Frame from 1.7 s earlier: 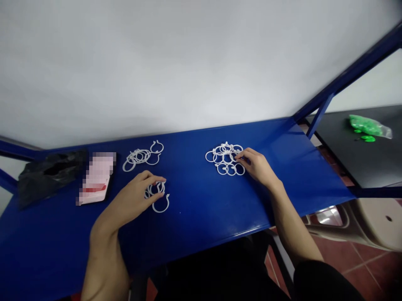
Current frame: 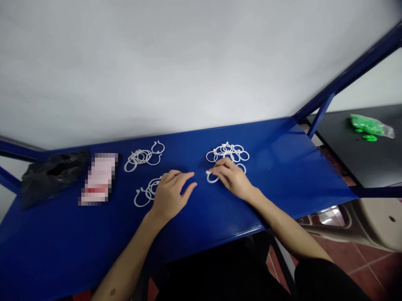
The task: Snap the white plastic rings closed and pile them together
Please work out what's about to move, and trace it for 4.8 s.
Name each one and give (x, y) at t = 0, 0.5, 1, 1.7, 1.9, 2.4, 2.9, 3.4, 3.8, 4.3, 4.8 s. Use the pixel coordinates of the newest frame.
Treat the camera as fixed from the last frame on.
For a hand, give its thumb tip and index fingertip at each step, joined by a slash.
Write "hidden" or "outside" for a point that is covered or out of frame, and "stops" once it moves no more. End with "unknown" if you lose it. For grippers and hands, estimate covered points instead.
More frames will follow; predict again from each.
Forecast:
white plastic ring: (213, 176) (241, 163) (242, 164) (242, 165) (242, 165) (242, 165) (242, 165) hidden hidden hidden hidden
white plastic ring: hidden hidden (165, 189) (184, 193) (193, 193) (196, 185) (196, 188) (234, 160) (237, 160) hidden hidden
white plastic ring: hidden hidden (165, 185) (182, 180) (177, 181) (176, 183) (175, 184) (175, 186) (177, 183) (180, 180) (199, 188)
left hand: (193, 183)/(194, 176) (163, 180)/(167, 175) (166, 176)/(169, 172) (183, 178)/(182, 175) (177, 175)/(179, 172) (191, 181)/(194, 184) (190, 184)/(195, 190) (170, 182)/(178, 170) (174, 177)/(175, 175) (175, 174)/(176, 173) (197, 187)/(196, 191)
right hand: (217, 173)/(211, 172) (239, 158)/(237, 157) (239, 154)/(237, 154) (190, 192)/(189, 188) (195, 187)/(193, 188) (200, 182)/(199, 179) (201, 189)/(198, 191) (232, 156)/(229, 155) (235, 158)/(233, 157) (213, 175)/(210, 173) (202, 187)/(200, 186)

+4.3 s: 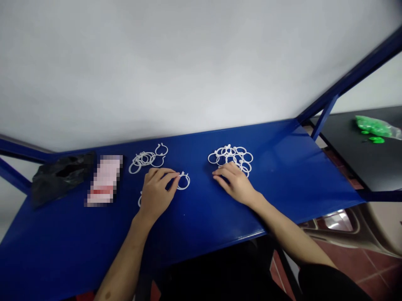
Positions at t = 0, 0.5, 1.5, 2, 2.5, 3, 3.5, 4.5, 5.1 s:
white plastic ring: (183, 182) (202, 190) (219, 169) (220, 165) (216, 169) stops
white plastic ring: (168, 185) (168, 185) (183, 182) (187, 177) (191, 176) (200, 193) (199, 190) (241, 163) hidden
white plastic ring: (158, 161) (158, 161) (158, 161) (158, 161) (158, 161) (158, 161) (158, 161) (158, 163) (199, 182)
left hand: (178, 176)/(179, 175) (199, 189)/(199, 193) (180, 180)/(184, 172) (181, 180)/(181, 178) (184, 180)/(184, 177) (194, 186)/(198, 185) (196, 185)/(197, 189) (161, 172)/(159, 167) (201, 189)/(201, 190)
right hand: (215, 177)/(213, 175) (205, 190)/(203, 188) (222, 166)/(218, 163) (223, 163)/(220, 157) (223, 164)/(218, 157) (205, 189)/(201, 186) (205, 192)/(200, 189) (233, 157)/(232, 154) (204, 189)/(203, 180)

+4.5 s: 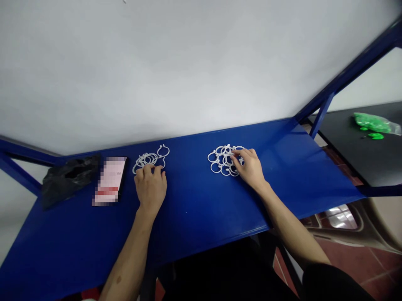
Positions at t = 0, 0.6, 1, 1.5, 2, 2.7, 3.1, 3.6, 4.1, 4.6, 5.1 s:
white plastic ring: (160, 164) (199, 180) (201, 182) (201, 186) (201, 188) (247, 154) hidden hidden hidden hidden hidden
white plastic ring: (148, 199) (148, 199) (148, 199) (148, 199) (148, 199) (150, 197) (166, 184) (199, 186) (201, 188) (214, 178) (244, 157)
left hand: (163, 172)/(161, 167) (202, 187)/(201, 188) (194, 179)/(192, 175) (200, 184)/(200, 182) (198, 185)/(201, 188) (147, 189)/(149, 177) (161, 179)/(161, 178) (197, 182)/(194, 180) (197, 185)/(200, 190) (201, 187)/(202, 182) (193, 181)/(195, 177)
right hand: (232, 156)/(231, 153) (205, 187)/(203, 178) (207, 184)/(204, 179) (207, 186)/(206, 186) (206, 191)/(201, 192) (247, 148)/(245, 150) (245, 148)/(244, 148) (206, 186)/(203, 183) (206, 191)/(201, 192) (215, 173)/(211, 172) (240, 150)/(239, 149)

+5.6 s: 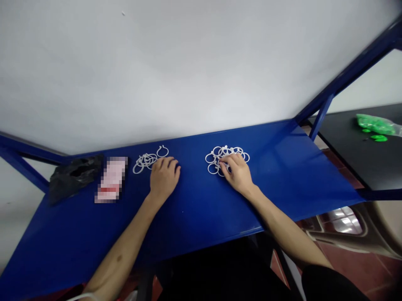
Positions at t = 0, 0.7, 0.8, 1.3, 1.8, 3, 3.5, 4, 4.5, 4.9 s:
white plastic ring: (163, 152) (202, 175) (202, 177) (201, 184) (222, 168) hidden hidden hidden hidden hidden
white plastic ring: hidden (151, 165) (151, 165) (151, 165) hidden (200, 174) (201, 178) (200, 180) stops
left hand: (179, 166)/(179, 163) (206, 186)/(208, 182) (201, 180)/(200, 175) (196, 181)/(198, 185) (174, 168)/(172, 163) (202, 184)/(204, 183) (197, 179)/(196, 177) (197, 181)/(198, 178) (196, 182)/(197, 187) (199, 182)/(198, 183)
right hand: (221, 163)/(218, 162) (207, 177)/(206, 172) (209, 176)/(206, 171) (205, 187)/(200, 187) (218, 167)/(215, 164) (207, 179)/(205, 175) (207, 180)/(203, 172) (205, 184)/(200, 180) (205, 187)/(200, 189) (206, 182)/(199, 182)

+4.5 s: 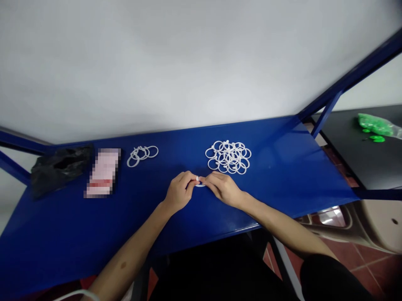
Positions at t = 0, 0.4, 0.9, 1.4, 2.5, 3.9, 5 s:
white plastic ring: (200, 181) (201, 178) (239, 155) (250, 154) (252, 159) stops
white plastic ring: (152, 151) (152, 151) (152, 151) (174, 158) (205, 173) (208, 171) (216, 164)
white plastic ring: hidden hidden hidden (143, 154) (143, 154) (143, 154) (161, 155)
white plastic ring: hidden hidden hidden (138, 154) (138, 154) (138, 154) (157, 157)
left hand: (195, 178)/(196, 182) (198, 177)/(197, 178) (159, 161)/(157, 157) (175, 163)/(175, 163) (201, 181)/(204, 182) (191, 171)/(190, 164) (165, 161)/(166, 161)
right hand: (205, 183)/(200, 185) (206, 178)/(199, 177) (235, 150)/(232, 149) (251, 151)/(250, 151) (207, 175)/(206, 166) (210, 168)/(207, 167) (213, 164)/(210, 162)

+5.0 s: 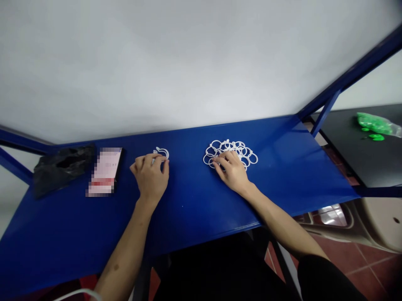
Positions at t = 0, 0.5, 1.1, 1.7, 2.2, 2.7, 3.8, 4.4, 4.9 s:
white plastic ring: (163, 155) (198, 170) (199, 177) (216, 154) hidden hidden hidden hidden hidden
white plastic ring: (159, 156) (161, 157) (161, 157) (161, 157) (165, 157) (193, 167) (200, 164) (195, 178) (227, 156)
white plastic ring: (134, 161) (134, 161) (134, 161) (134, 161) (161, 164) (189, 169) (174, 164) (171, 159) (173, 159)
left hand: (167, 161)/(167, 160) (198, 178)/(203, 177) (196, 175)/(194, 179) (185, 166)/(185, 163) (171, 161)/(170, 161) (197, 176)/(198, 176) (179, 164)/(181, 162) (191, 172)/(191, 178) (174, 165)/(176, 157)
right hand: (214, 163)/(211, 161) (204, 175)/(202, 167) (204, 179)/(199, 176) (215, 155)/(211, 153) (219, 147)/(219, 147) (197, 177)/(197, 171) (208, 167)/(203, 159) (201, 180)/(198, 181) (226, 155)/(222, 154)

